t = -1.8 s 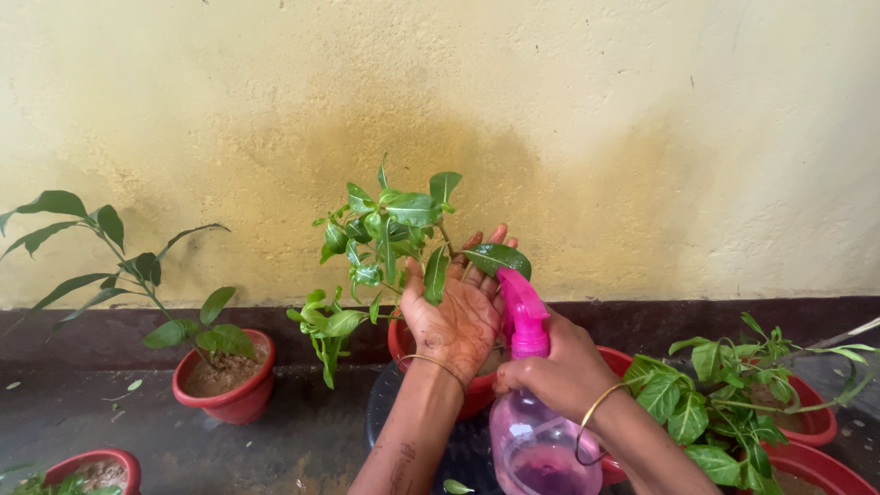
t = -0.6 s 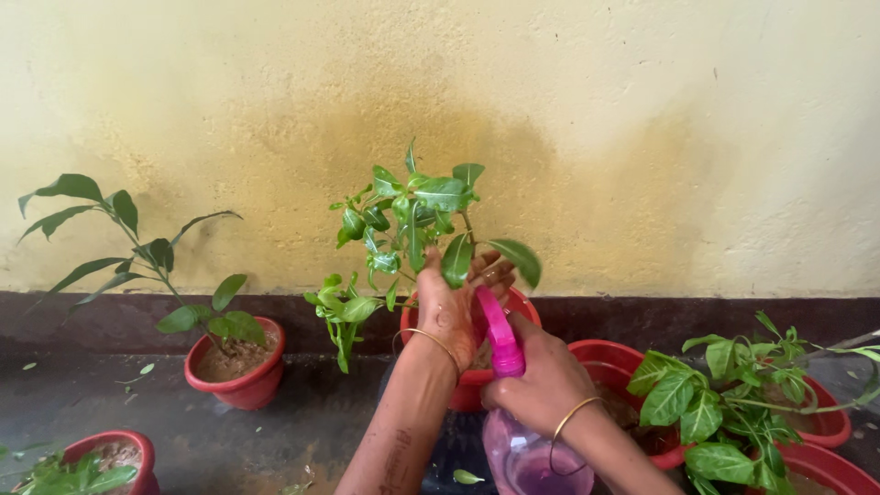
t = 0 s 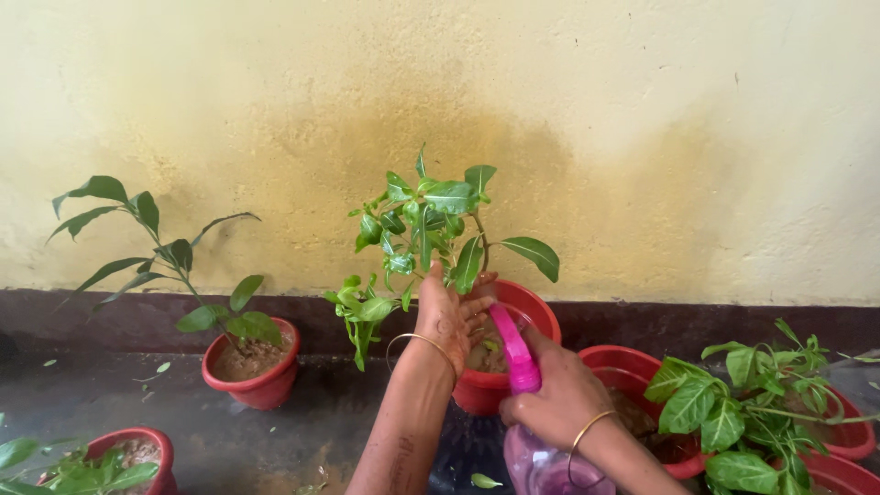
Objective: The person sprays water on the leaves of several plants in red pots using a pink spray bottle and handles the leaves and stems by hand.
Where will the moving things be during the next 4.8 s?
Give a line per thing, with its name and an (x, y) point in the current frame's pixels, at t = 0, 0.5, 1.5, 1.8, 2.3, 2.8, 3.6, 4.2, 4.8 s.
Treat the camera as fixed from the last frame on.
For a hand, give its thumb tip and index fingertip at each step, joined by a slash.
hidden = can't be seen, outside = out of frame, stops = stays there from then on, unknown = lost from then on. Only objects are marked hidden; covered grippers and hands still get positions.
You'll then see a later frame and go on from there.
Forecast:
pink spray bottle: (540, 429) (537, 425) (646, 492) outside outside outside outside outside outside
left hand: (435, 263)/(491, 274) (473, 286)/(525, 316) (646, 403)/(653, 408) (679, 476)/(682, 493) outside outside outside (591, 487)/outside (577, 473)/outside
right hand: (505, 410)/(515, 324) (506, 414)/(525, 331) (610, 478)/(649, 415) outside outside outside outside outside outside

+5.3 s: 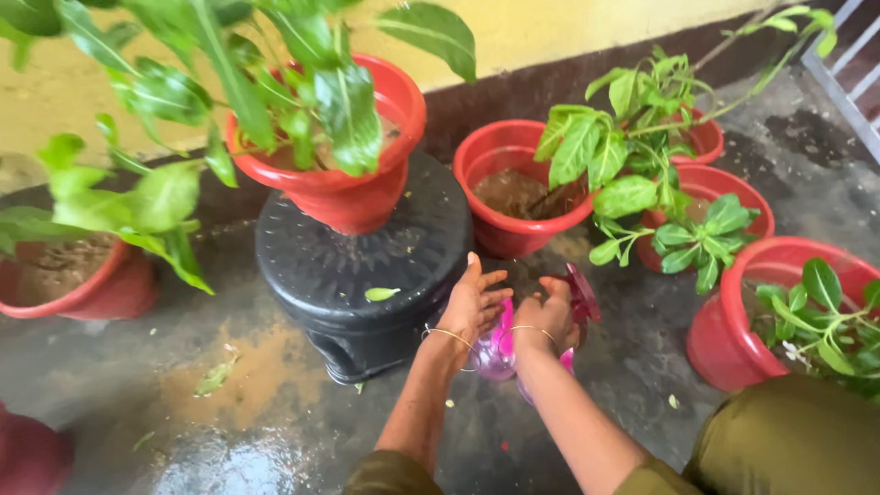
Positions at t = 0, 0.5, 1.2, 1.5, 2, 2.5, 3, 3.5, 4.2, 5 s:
red pot with glossy leafy plant: (334, 148) (334, 148) (334, 167) (350, 173) (359, 169) (285, 189) (79, 334) outside outside outside
left hand: (471, 253)/(504, 272) (397, 195)/(410, 208) (316, 173)/(332, 182) (340, 184)/(354, 195) (321, 130)/(352, 163) (211, 119)/(259, 126) outside/(13, 302) outside outside outside
right hand: (534, 300)/(542, 284) (492, 194)/(488, 177) (398, 144)/(392, 143) (409, 140)/(404, 151) (425, 124)/(407, 152) (387, 160)/(384, 169) (207, 294)/(206, 296) (165, 476)/(164, 469) outside outside

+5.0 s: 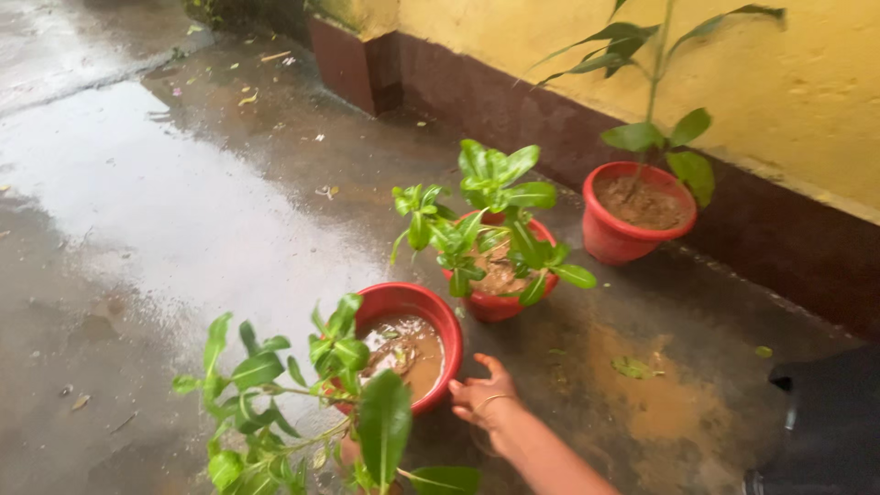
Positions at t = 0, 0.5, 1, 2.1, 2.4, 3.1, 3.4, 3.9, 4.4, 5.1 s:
left hand: (379, 413)/(386, 410) (632, 352)/(627, 358) outside outside outside outside outside outside outside outside
right hand: (450, 385)/(478, 358) (711, 341)/(708, 316) outside outside outside outside outside outside unknown

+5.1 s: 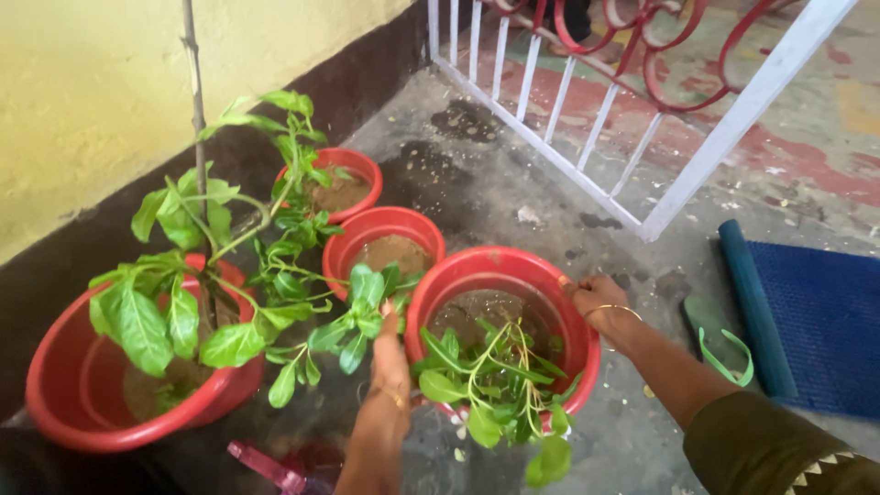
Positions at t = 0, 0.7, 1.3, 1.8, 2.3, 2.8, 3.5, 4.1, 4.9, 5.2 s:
red pot with white-flowered plant: (500, 334) (508, 351) (84, 342) outside outside outside outside outside outside outside
left hand: (386, 307)/(424, 324) (380, 314)/(430, 352) outside/(51, 334) outside outside outside outside outside outside outside
right hand: (558, 279)/(571, 302) (582, 263)/(597, 289) (285, 106)/(324, 145) outside outside outside outside outside outside outside

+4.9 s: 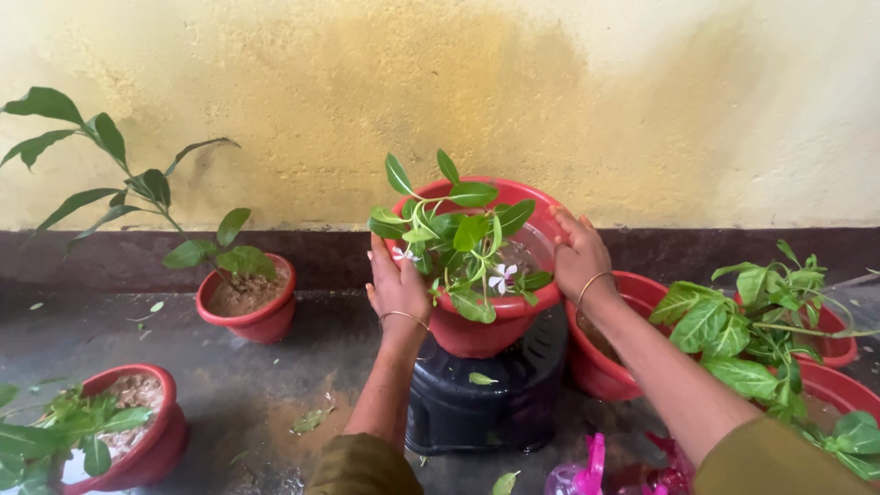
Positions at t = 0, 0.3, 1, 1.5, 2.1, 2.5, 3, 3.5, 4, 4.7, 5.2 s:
red pot with white-flowered plant: (481, 265) (480, 265) (482, 266) (477, 264) (472, 261) (475, 263) (472, 262) (463, 267) stops
left hand: (405, 256)/(373, 230) (403, 254)/(377, 232) (400, 249)/(376, 222) (395, 246)/(378, 221) (388, 249)/(377, 221) (394, 252)/(375, 225) (376, 248)/(376, 238) (471, 342)/(446, 344) (619, 410)/(608, 391) outside (633, 464)/outside
right hand: (560, 242)/(550, 209) (566, 242)/(555, 207) (571, 242)/(559, 206) (569, 242)/(558, 204) (565, 239)/(556, 203) (568, 242)/(559, 205) (560, 234)/(566, 211) (648, 303)/(652, 276) (693, 371)/(697, 344) (660, 477)/(664, 441) (668, 489)/(677, 444)

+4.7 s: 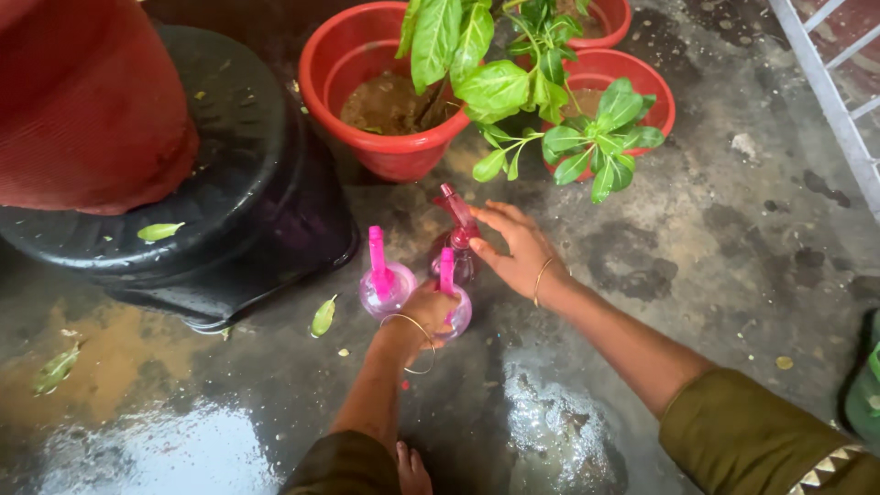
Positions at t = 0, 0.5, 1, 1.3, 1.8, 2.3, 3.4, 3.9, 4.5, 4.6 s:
pink spray bottle: (445, 302) (475, 309) (487, 300) (504, 259) (422, 134) hidden hidden hidden hidden hidden
left hand: (457, 301)/(453, 291) (445, 247)/(477, 272) (457, 205)/(505, 262) (454, 154)/(511, 207) outside/(498, 24) outside outside outside outside outside
right hand: (474, 246)/(472, 209) (482, 254)/(480, 207) (520, 234)/(501, 199) (527, 202)/(513, 168) (440, 148)/(454, 87) (215, 32)/outside outside outside outside outside

